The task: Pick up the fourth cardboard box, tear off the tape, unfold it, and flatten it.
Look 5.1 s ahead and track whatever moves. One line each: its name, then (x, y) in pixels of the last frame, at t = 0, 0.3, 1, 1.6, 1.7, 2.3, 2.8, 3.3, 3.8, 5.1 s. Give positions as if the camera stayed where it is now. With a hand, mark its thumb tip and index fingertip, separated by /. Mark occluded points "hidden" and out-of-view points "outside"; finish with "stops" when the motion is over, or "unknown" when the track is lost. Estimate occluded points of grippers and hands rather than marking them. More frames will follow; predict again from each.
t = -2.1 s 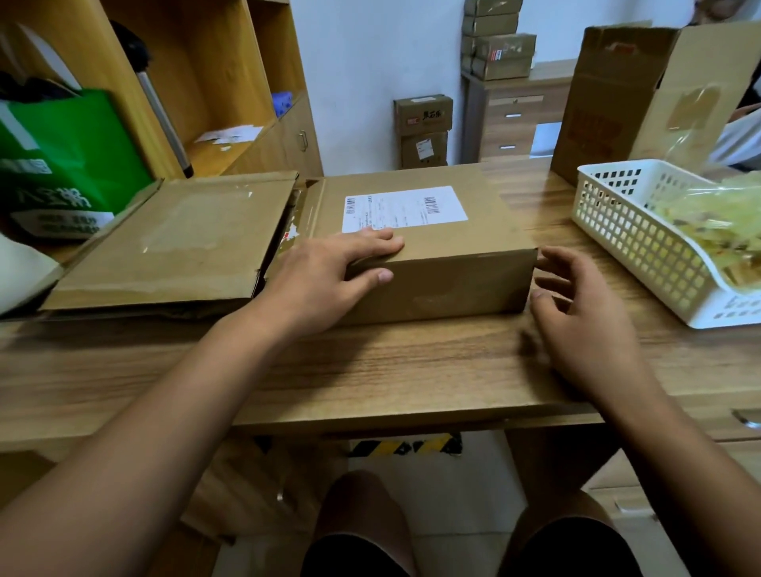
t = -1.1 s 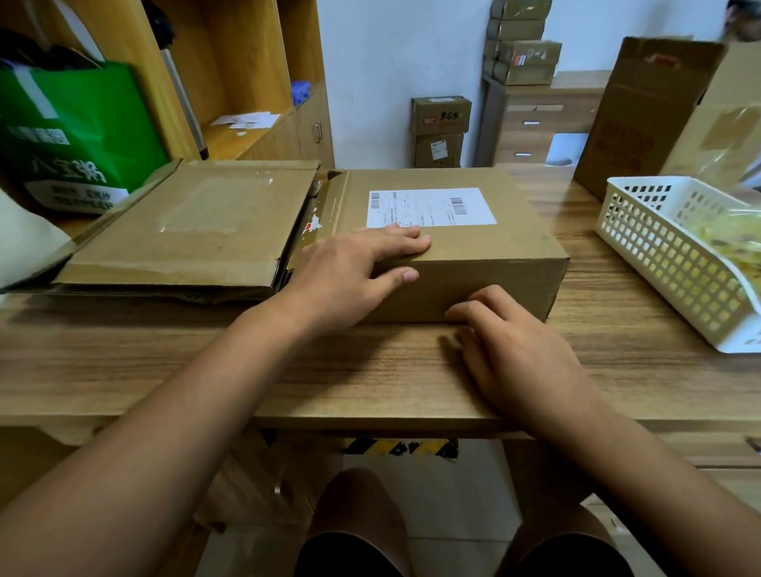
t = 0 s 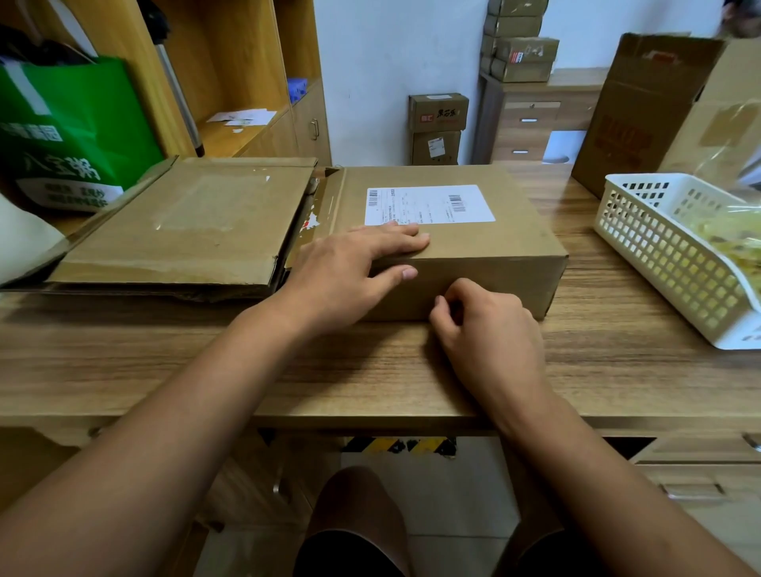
cardboard box with white shipping label: (433, 238) (433, 238) (433, 238) (433, 238) (433, 238) (433, 238) (433, 238) (438, 243) (440, 236) (448, 243)
strip of clear packing tape: hidden hidden hidden hidden hidden (506, 344) (578, 335) (604, 322) (567, 344) (535, 308)
left hand: (414, 267)/(430, 227) (413, 266)/(429, 227) (411, 271)/(432, 234) (411, 272)/(435, 234) (411, 271)/(435, 234) (418, 274)/(438, 232) (408, 273)/(435, 234) (393, 275)/(431, 245) (407, 263)/(436, 236) (453, 293)/(451, 240)
right hand: (438, 292)/(452, 310) (470, 308)/(482, 321) (560, 329)/(567, 336) (478, 310)/(516, 325) (503, 303)/(520, 318) (512, 320)/(544, 333) (585, 323)/(594, 333) (639, 312)/(609, 291) (591, 329)/(555, 326) (615, 308)/(588, 296)

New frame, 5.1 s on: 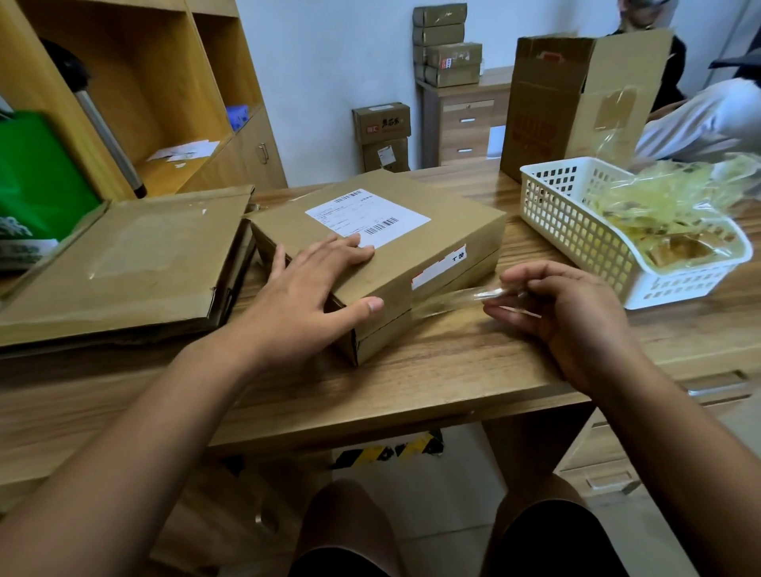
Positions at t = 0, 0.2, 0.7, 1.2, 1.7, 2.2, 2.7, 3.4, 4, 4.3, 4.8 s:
cardboard box with white shipping label: (378, 250) (382, 244) (387, 237) (390, 239) (397, 240) (383, 239) (379, 232) (378, 232) (364, 234) (353, 236) (357, 233)
strip of clear packing tape: (464, 299) (462, 300) (429, 328) (432, 304) (404, 313) (492, 319) (435, 305) (416, 304) (535, 301) (495, 311) (446, 315)
left hand: (375, 298)/(376, 248) (361, 290)/(373, 247) (385, 316)/(380, 245) (368, 314)/(376, 245) (363, 313)/(375, 247) (328, 306)/(345, 248) (402, 303)/(404, 224) (399, 293)/(405, 232) (364, 296)/(379, 235) (339, 301)/(360, 243) (423, 307)/(420, 229)
right hand: (532, 288)/(505, 280) (521, 290)/(482, 284) (458, 311)/(436, 327) (425, 311)/(452, 289) (424, 317)/(415, 315) (538, 312)/(506, 311) (458, 309)/(448, 285) (409, 306)/(415, 290) (575, 308)/(567, 291) (522, 296)/(503, 289) (465, 293)/(454, 292)

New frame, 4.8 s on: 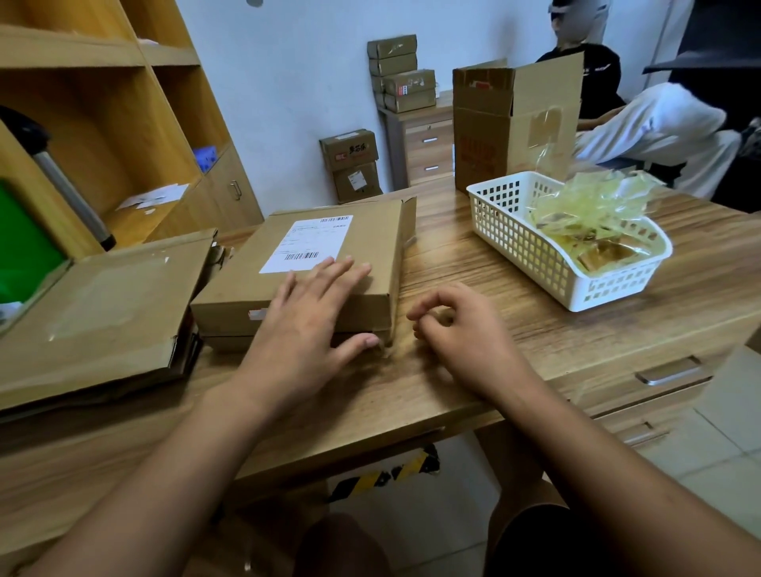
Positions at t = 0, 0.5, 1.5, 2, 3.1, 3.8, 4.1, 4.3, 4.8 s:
cardboard box with white shipping label: (309, 269) (309, 269) (319, 277) (315, 274) (322, 270) (323, 271) (324, 273) (326, 270) (315, 267)
strip of clear packing tape: (402, 338) (404, 331) (466, 272) (456, 240) (592, 182) hidden hidden hidden hidden
left hand: (377, 333)/(367, 259) (383, 327)/(369, 270) (341, 359)/(344, 295) (339, 356)/(344, 302) (342, 353)/(347, 300) (344, 354)/(347, 300) (347, 355)/(349, 296) (356, 357)/(359, 293) (355, 338)/(349, 282)
right hand: (418, 314)/(406, 314) (377, 348)/(390, 308) (486, 238)/(478, 248) (447, 252)/(450, 220) (609, 139)/(590, 155) (566, 232)/(563, 209) (561, 209)/(560, 181) (547, 194)/(541, 165) (365, 354)/(353, 291)

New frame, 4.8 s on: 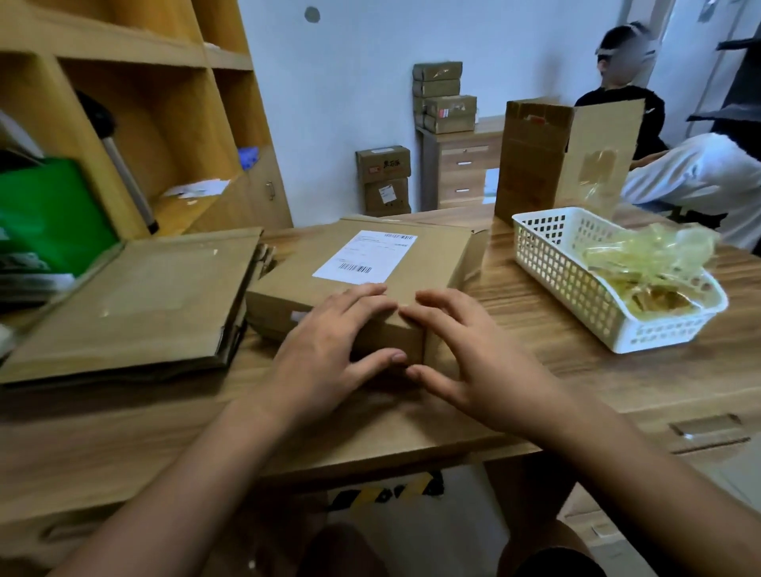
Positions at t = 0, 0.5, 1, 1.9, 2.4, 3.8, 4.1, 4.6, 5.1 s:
cardboard box with white shipping label: (369, 280) (375, 286) (369, 287) (386, 292) (386, 291) (379, 282) stops
left hand: (402, 353)/(398, 298) (320, 339)/(320, 287) (326, 343)/(327, 298) (337, 286)/(336, 283) (350, 300)/(335, 293) (321, 332)/(288, 308) (324, 336)/(287, 311) (321, 343)/(286, 316) (300, 365)/(280, 297)
right hand: (408, 370)/(401, 307) (440, 364)/(425, 301) (457, 359)/(444, 292) (456, 364)/(461, 305) (460, 358)/(470, 297) (436, 339)/(457, 307) (436, 347)/(452, 309) (430, 330)/(452, 312) (475, 344)/(466, 330)

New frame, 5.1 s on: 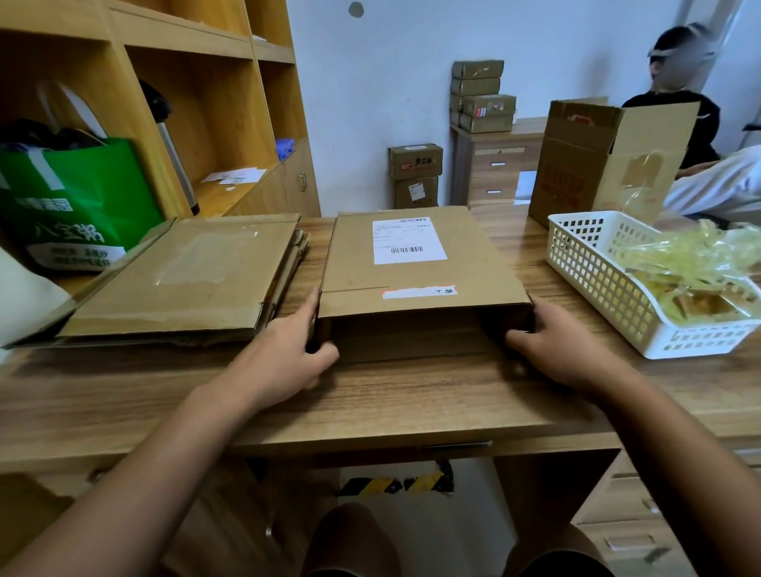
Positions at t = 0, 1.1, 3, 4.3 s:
cardboard box with white shipping label: (419, 271) (420, 290) hidden (182, 267)
left hand: (335, 342)/(321, 277) (385, 353)/(374, 304) unknown
right hand: (506, 337)/(498, 323) (481, 323)/(488, 286) unknown

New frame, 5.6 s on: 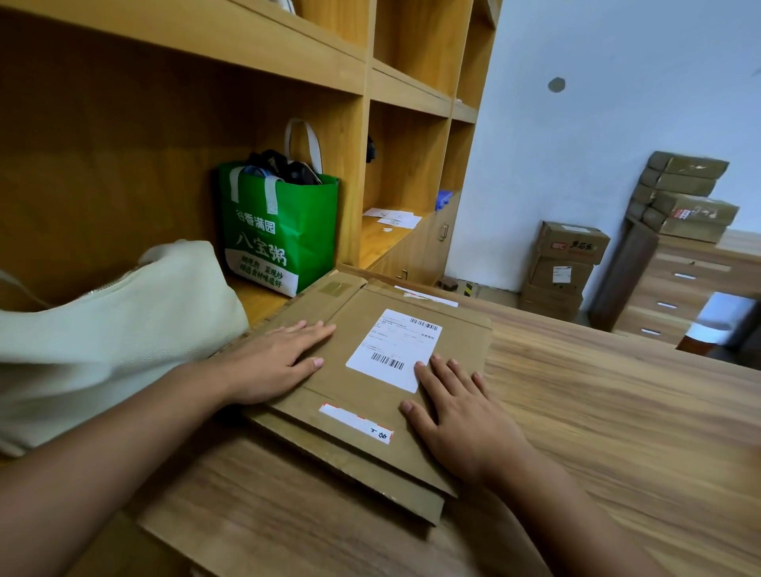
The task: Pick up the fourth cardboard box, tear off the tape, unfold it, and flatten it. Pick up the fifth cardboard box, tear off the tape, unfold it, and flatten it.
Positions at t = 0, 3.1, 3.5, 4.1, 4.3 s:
cardboard box with white shipping label: (371, 363) (379, 336) stops
cardboard box with red MAKEUP print: hidden hidden hidden outside (746, 562)

